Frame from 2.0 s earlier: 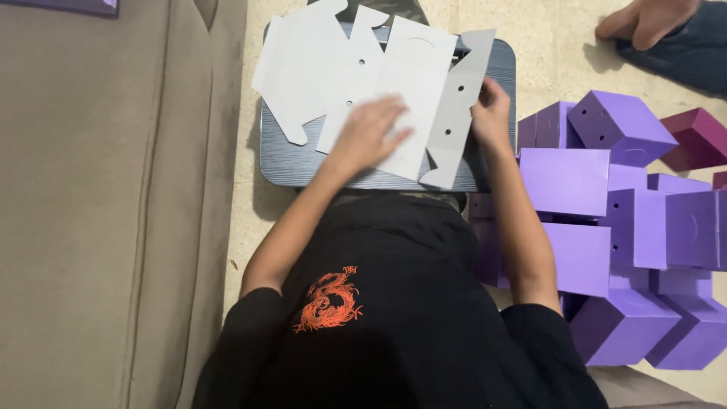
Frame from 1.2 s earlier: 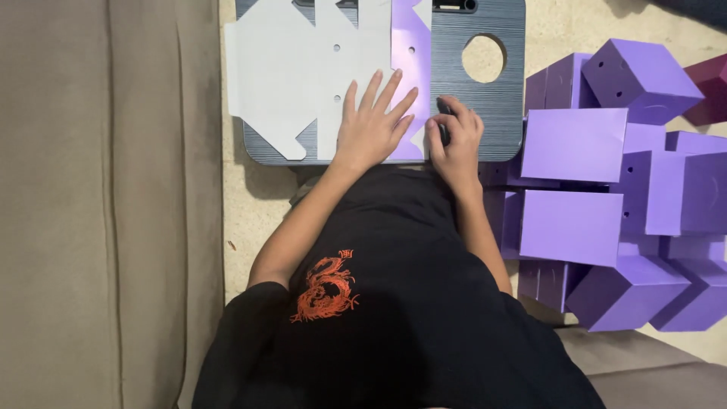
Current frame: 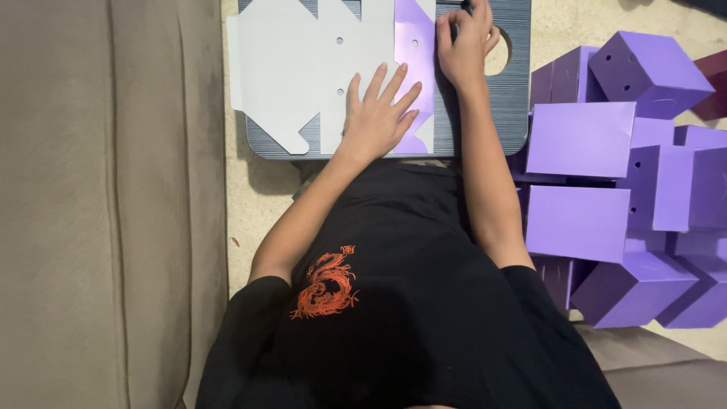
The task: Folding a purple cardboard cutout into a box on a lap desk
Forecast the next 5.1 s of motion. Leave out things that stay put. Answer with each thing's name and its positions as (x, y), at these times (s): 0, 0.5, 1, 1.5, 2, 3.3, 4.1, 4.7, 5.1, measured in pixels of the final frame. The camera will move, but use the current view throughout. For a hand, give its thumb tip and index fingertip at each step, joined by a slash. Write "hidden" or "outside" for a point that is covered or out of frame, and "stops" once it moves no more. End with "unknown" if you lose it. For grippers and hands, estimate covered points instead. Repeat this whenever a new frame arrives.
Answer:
purple and white cardboard box cutout: (341, 68) (344, 70) (373, 63) (363, 67) (359, 74) (357, 75) (333, 66) (405, 82) (397, 77)
left hand: (417, 109)/(419, 84) (426, 89)/(428, 81) (430, 76)/(434, 40) (361, 94)/(361, 53) (390, 101)/(394, 69) (389, 88)/(392, 56) (355, 81)/(329, 53) (371, 63)/(363, 46) (325, 71)/(312, 46)
right hand: (441, 20)/(439, 27) (469, 14)/(466, 18) (469, 15)/(469, 16) (408, 48)/(416, 35) (414, 31)/(418, 28) (408, 100)/(414, 87) (410, 129)/(409, 115) (539, 116)/(514, 72) (457, 105)/(486, 75)

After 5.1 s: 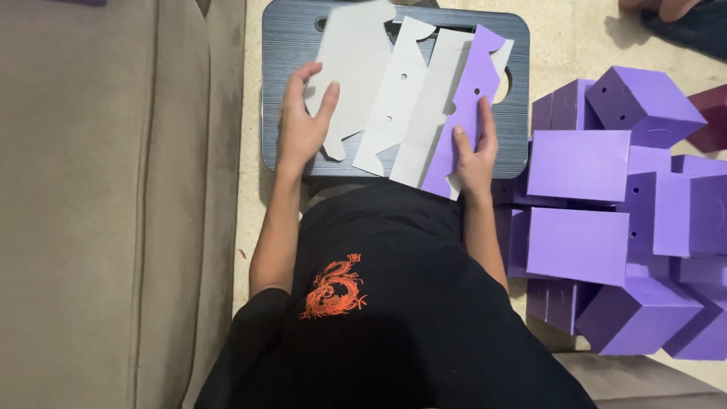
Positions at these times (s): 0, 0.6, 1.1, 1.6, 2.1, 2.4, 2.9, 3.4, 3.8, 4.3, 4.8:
purple and white cardboard box cutout: (403, 98) (416, 109) (407, 109) (406, 109) (404, 106) (404, 106) (404, 105) (405, 106) (404, 102) (403, 88) (383, 69)
left hand: (337, 89)/(326, 68) (408, 154)/(412, 142) (360, 141)/(354, 140) (355, 133)/(352, 140) (357, 107)/(354, 118) (359, 88)/(355, 94) (359, 62)/(357, 70) (421, 164)/(399, 110) (411, 160)/(395, 102) (368, 110)/(346, 72) (344, 104)/(324, 84)
right hand: (459, 125)/(486, 98) (426, 135)/(430, 110) (411, 138)/(423, 114) (415, 137)/(421, 112) (415, 131)/(419, 107) (416, 131)/(418, 108) (416, 132)/(419, 107) (418, 129)/(420, 105) (403, 154)/(425, 99) (446, 130)/(467, 95) (484, 117)/(496, 98)

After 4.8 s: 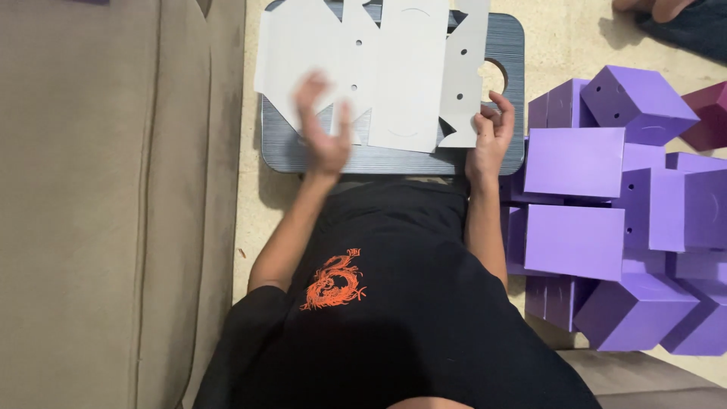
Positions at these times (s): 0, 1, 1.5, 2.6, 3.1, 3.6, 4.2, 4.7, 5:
purple and white cardboard box cutout: (381, 68) (370, 62) (369, 61) (367, 64) (370, 57) (378, 71) (379, 62) (383, 70) (383, 71)
left hand: (342, 102)/(322, 82) (460, 119)/(471, 107) (454, 101)/(451, 121) (433, 94)/(438, 123) (423, 97)/(434, 123) (457, 131)/(445, 115) (429, 115)/(442, 111) (441, 103)/(445, 127) (445, 109)/(443, 134)
right hand: (480, 115)/(492, 96) (464, 116)/(467, 110) (467, 108)/(461, 121) (452, 108)/(443, 126) (456, 114)/(437, 128) (479, 108)/(472, 132) (476, 112)/(478, 141) (462, 111)/(447, 130) (454, 110)/(444, 126)

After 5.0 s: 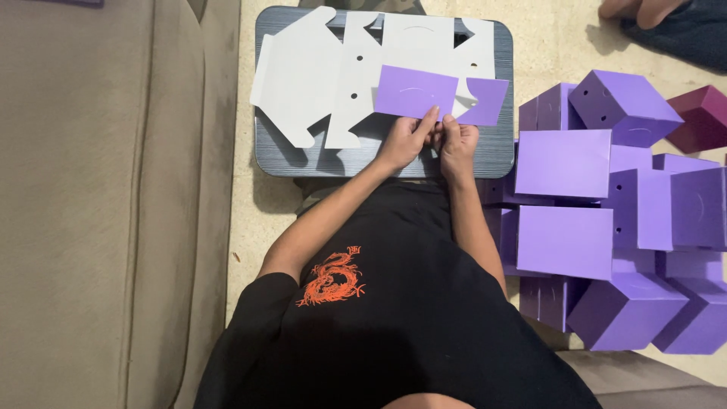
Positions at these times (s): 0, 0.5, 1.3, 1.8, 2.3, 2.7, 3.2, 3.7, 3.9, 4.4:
purple and white cardboard box cutout: (377, 77) (375, 79) (385, 77) (393, 76) (396, 75) (402, 72) (404, 74) (422, 72) (414, 78) (411, 58)
left hand: (437, 114)/(436, 139) (427, 111)/(432, 138) (422, 105)/(427, 132) (419, 102)/(428, 132) (415, 98)/(424, 125) (419, 100)/(427, 124) (418, 102)/(426, 125) (416, 112)/(423, 115) (398, 96)/(419, 119) (397, 75)/(409, 104)
right hand: (446, 115)/(437, 132) (440, 110)/(433, 133) (447, 106)/(435, 130) (448, 105)/(435, 128) (447, 104)/(432, 126) (439, 105)/(426, 126) (436, 104)/(423, 130) (459, 102)/(445, 118) (453, 101)/(440, 118) (412, 79)/(408, 100)

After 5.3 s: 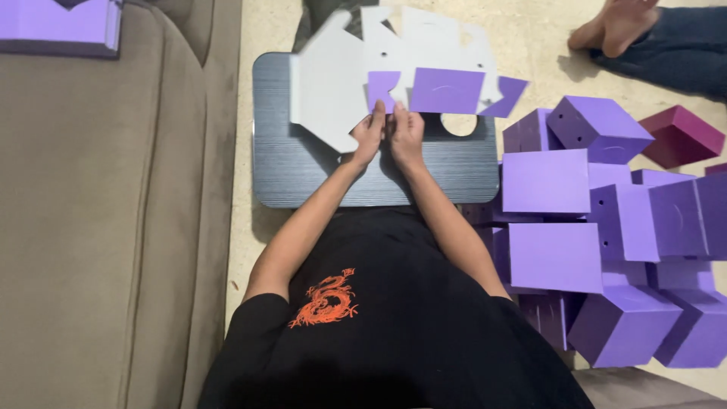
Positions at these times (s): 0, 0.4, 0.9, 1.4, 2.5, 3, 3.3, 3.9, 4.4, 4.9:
purple and white cardboard box cutout: (400, 73) (395, 78) (404, 78) (401, 77) (412, 64) (416, 65) (403, 50) (396, 100) (392, 134) (388, 129)
left hand: (381, 100)/(391, 123) (378, 101)/(389, 123) (381, 133)/(383, 134) (361, 101)/(371, 119) (374, 108)/(379, 136) (372, 107)/(375, 138) (374, 110)/(381, 138) (293, 105)/(341, 89) (283, 114)/(327, 98) (269, 124)/(307, 108)
right hand: (395, 102)/(388, 128) (399, 102)/(390, 129) (410, 103)/(400, 118) (408, 103)/(396, 120) (400, 104)/(393, 120) (405, 102)/(397, 112) (401, 103)/(390, 112) (424, 105)/(400, 101) (429, 114)/(406, 114) (475, 165)/(450, 166)

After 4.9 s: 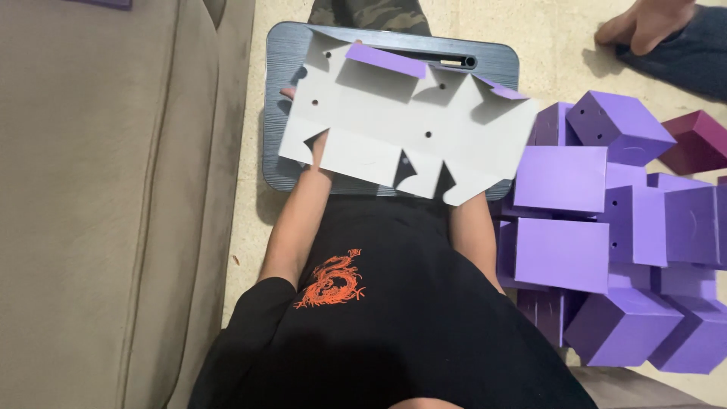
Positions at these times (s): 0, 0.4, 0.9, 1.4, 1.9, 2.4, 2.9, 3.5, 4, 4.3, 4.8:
purple and white cardboard box cutout: (407, 119) (413, 111) (424, 104) (448, 87) (466, 86) (471, 82) (473, 79) (463, 84) (455, 78) (453, 75) (449, 75)
left hand: (283, 104)/(323, 91) (304, 76)/(338, 64) (317, 81)/(338, 68) (358, 79)/(362, 59) (372, 79)/(389, 78) (409, 102)/(408, 118) (418, 104)/(413, 121) (423, 107)/(415, 127) (392, 91)/(396, 104) (408, 105)/(407, 114) (399, 103)/(400, 130)
right hand: (494, 164)/(468, 163) (505, 198)/(477, 198) (494, 161)/(464, 167) (413, 111)/(395, 126) (415, 106)/(405, 130) (404, 107)/(406, 118) (430, 101)/(414, 116) (432, 98)/(411, 115) (406, 107)/(399, 117) (413, 102)/(406, 116) (420, 98)/(406, 114)

